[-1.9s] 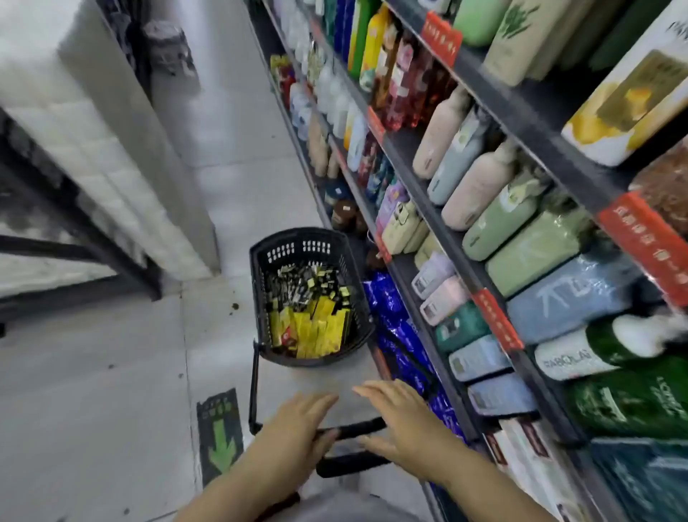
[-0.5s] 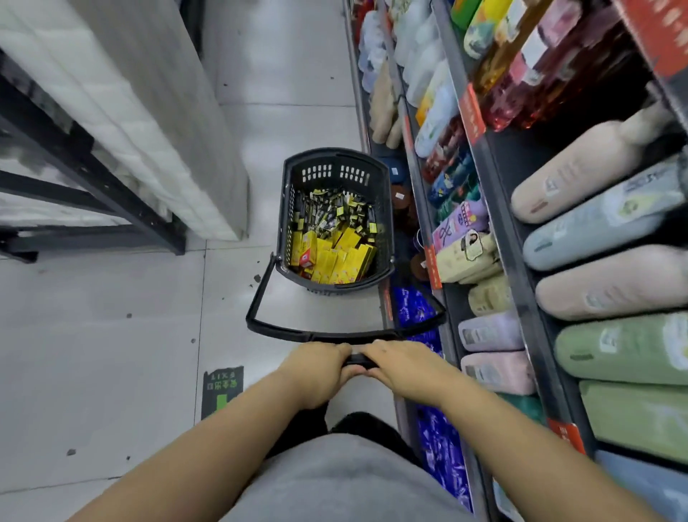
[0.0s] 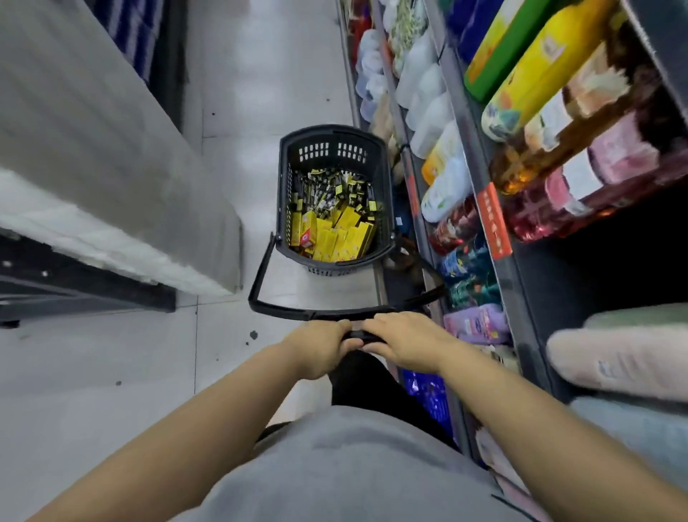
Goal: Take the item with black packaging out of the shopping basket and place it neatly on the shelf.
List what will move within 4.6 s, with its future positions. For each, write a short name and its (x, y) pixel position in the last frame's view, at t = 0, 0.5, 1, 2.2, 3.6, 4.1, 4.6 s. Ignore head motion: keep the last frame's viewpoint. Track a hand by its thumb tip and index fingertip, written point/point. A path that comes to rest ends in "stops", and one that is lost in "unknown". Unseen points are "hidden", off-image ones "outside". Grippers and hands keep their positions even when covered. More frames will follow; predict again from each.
black shopping basket: (334, 199) (324, 36) outside outside outside outside outside
left hand: (360, 337)/(350, 337) (351, 153)/(337, 160) (317, 8)/(308, 18) outside outside outside outside
right hand: (361, 345)/(360, 327) (352, 156)/(346, 152) (325, 19)/(324, 21) outside outside outside outside

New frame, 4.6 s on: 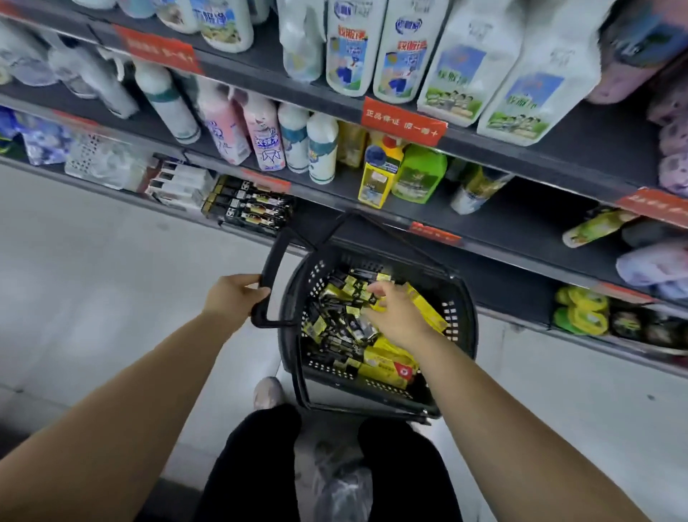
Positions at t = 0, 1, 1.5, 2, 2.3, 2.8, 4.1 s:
black shopping basket: (376, 328) (401, 301) stops
black box with yellow end: hidden (350, 287) (327, 318) (327, 300) (329, 297) (317, 292) (295, 270)
black box with yellow end: hidden hidden hidden (350, 299) (338, 303) (327, 298) (307, 275)
left hand: (266, 293)/(267, 281) (331, 305)/(333, 297) (334, 315)/(332, 316) (331, 300)/(332, 293) (334, 297)/(336, 290) (326, 302)/(327, 293) (317, 282)/(304, 262)
right hand: (361, 308)/(365, 289) (355, 294)/(363, 279) (339, 326)/(342, 325) (353, 311)/(359, 301) (331, 310)/(332, 306) (316, 333)/(328, 313) (353, 287)/(357, 273)

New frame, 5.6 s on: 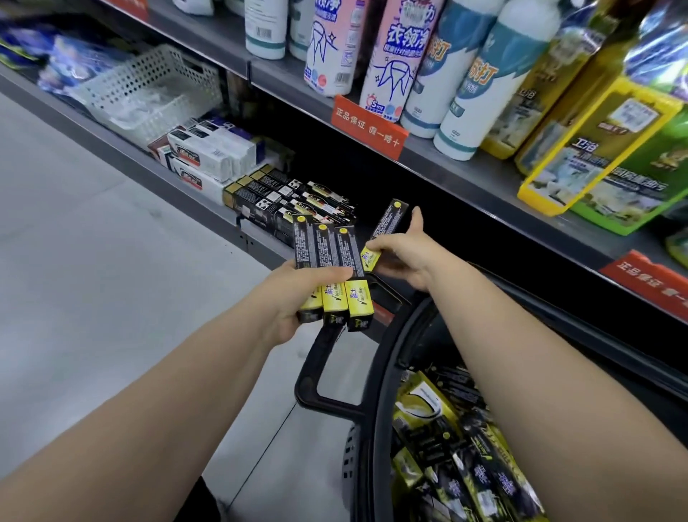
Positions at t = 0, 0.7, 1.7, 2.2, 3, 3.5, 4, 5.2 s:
black box with yellow end: (306, 267) (270, 231) (273, 234) (295, 237) (283, 241) (298, 241) (294, 244) (375, 234)
black box with yellow end: (331, 272) (291, 237) (292, 237) (310, 239) (301, 244) (314, 243) (351, 225) (361, 257)
black box with yellow end: (355, 276) (307, 239) (308, 238) (327, 242) (351, 261) (357, 263) stops
black box with yellow end: (385, 234) (366, 247) (344, 266) (351, 271) stops
left hand: (352, 277)/(340, 262) (307, 240)/(285, 230) (309, 244)/(290, 235) (324, 236)/(327, 240) (313, 244)/(301, 241) (327, 239)/(320, 244) (296, 230)/(296, 240) (309, 232)/(310, 238)
right hand: (365, 248)/(413, 210) (360, 237)/(383, 243) (353, 280)/(361, 257) (330, 249)/(313, 218) (349, 276)/(360, 256) (322, 251)/(298, 210) (352, 239)/(356, 225) (382, 241)/(386, 230)

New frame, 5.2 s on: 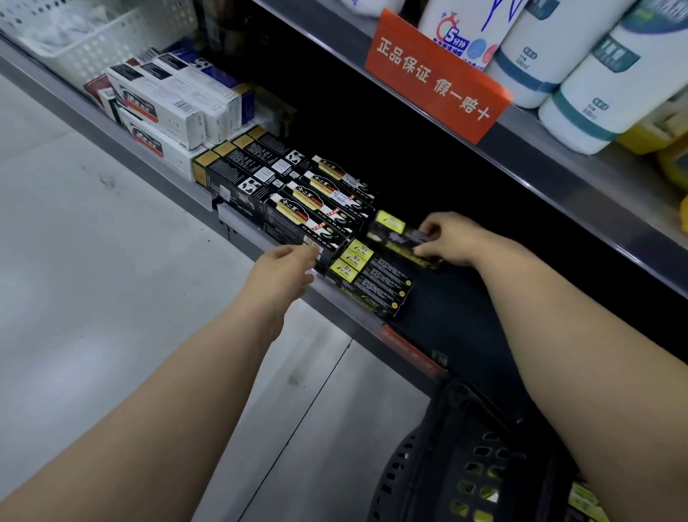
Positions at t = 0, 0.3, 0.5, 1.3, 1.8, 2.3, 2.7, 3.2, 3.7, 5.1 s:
black box with yellow end: (403, 239) (385, 250) (382, 254) stops
black box with yellow end: hidden hidden hidden hidden (573, 501) outside outside outside outside outside
black box with yellow end: hidden hidden hidden hidden hidden hidden (534, 483) outside outside outside
left hand: (314, 244)/(315, 250) (333, 266)/(341, 268) (344, 270)/(349, 271) outside outside outside outside/(630, 521) outside/(628, 513) outside outside
right hand: (413, 252)/(418, 235) (404, 262)/(402, 249) (403, 274)/(388, 241) (595, 514)/(584, 481) outside/(608, 504) outside (525, 496)/(532, 459) outside outside outside

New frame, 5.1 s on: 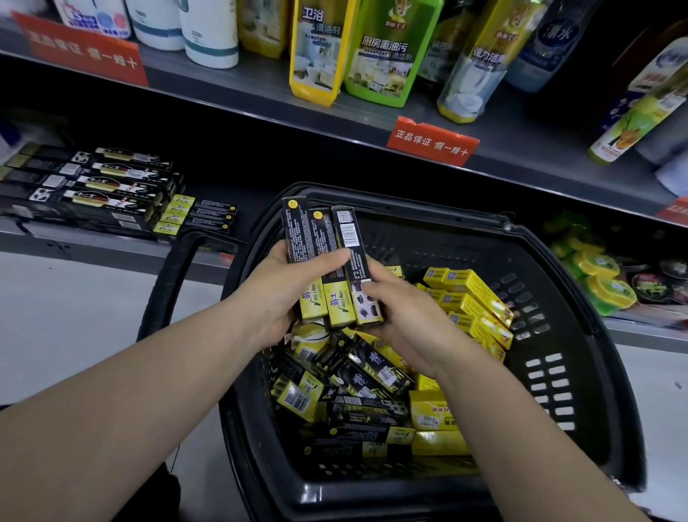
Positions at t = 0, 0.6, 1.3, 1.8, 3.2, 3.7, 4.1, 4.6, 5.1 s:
black box with yellow end: (304, 258) (268, 245) (291, 251) (285, 242) (47, 228) (81, 211) (90, 215) (97, 215) (107, 217)
black box with yellow end: (331, 267) (296, 253) (317, 259) (309, 255) (66, 224) (100, 209) (109, 212) (115, 211) (125, 212)
black box with yellow end: (357, 265) (352, 256) (343, 260) (332, 258) (101, 221) (127, 206) (136, 208) (195, 172) (209, 184)
black box with yellow end: (389, 272) (389, 272) (389, 272) (364, 273) (147, 158) (166, 183) (138, 175) stops
left hand: (353, 258)/(329, 240) (321, 256)/(297, 236) (343, 264)/(329, 243) (332, 260)/(303, 229) (89, 215)/(68, 214) (119, 201)/(93, 200) (129, 206)/(112, 205) (132, 203)/(115, 203) (140, 204)/(124, 206)
right hand: (353, 283)/(333, 246) (346, 263)/(332, 246) (343, 237)/(325, 250) (375, 282)/(374, 261) (191, 152)/(221, 161) (215, 202)/(227, 192) (206, 196)/(191, 180) (193, 163)/(192, 159) (217, 189)/(231, 180)

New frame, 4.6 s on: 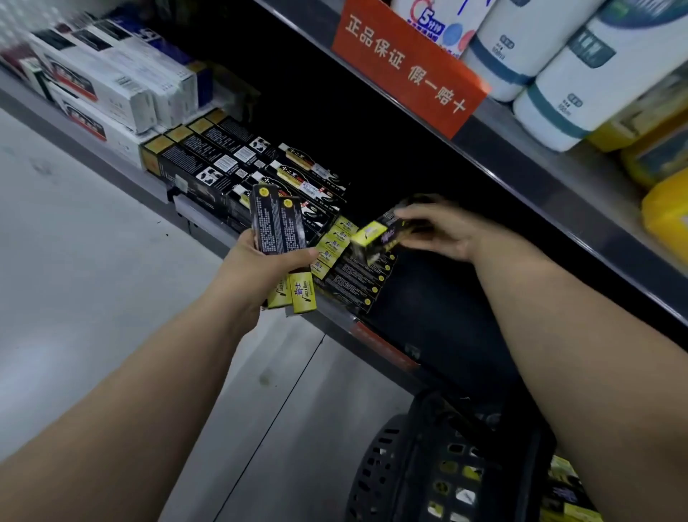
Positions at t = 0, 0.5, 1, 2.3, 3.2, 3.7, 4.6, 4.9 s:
black box with yellow end: (270, 244) (277, 248) (278, 250) (307, 260) (331, 278) (327, 275) (391, 328) (391, 328)
black box with yellow end: (296, 253) (303, 256) (305, 257) (373, 220) (378, 223) stops
black box with yellow end: (389, 228) (370, 226) hidden (373, 227) stops
left hand: (320, 253)/(290, 231) (325, 255)/(294, 236) (320, 249)/(307, 241) (315, 243)/(312, 255) (284, 239)/(290, 246) (289, 243)/(298, 250) outside outside
right hand: (390, 215)/(392, 210) (378, 235)/(392, 228) (334, 258)/(314, 207) (402, 248)/(384, 214) (356, 289)/(358, 262) (339, 294)/(349, 258) outside/(503, 505) outside

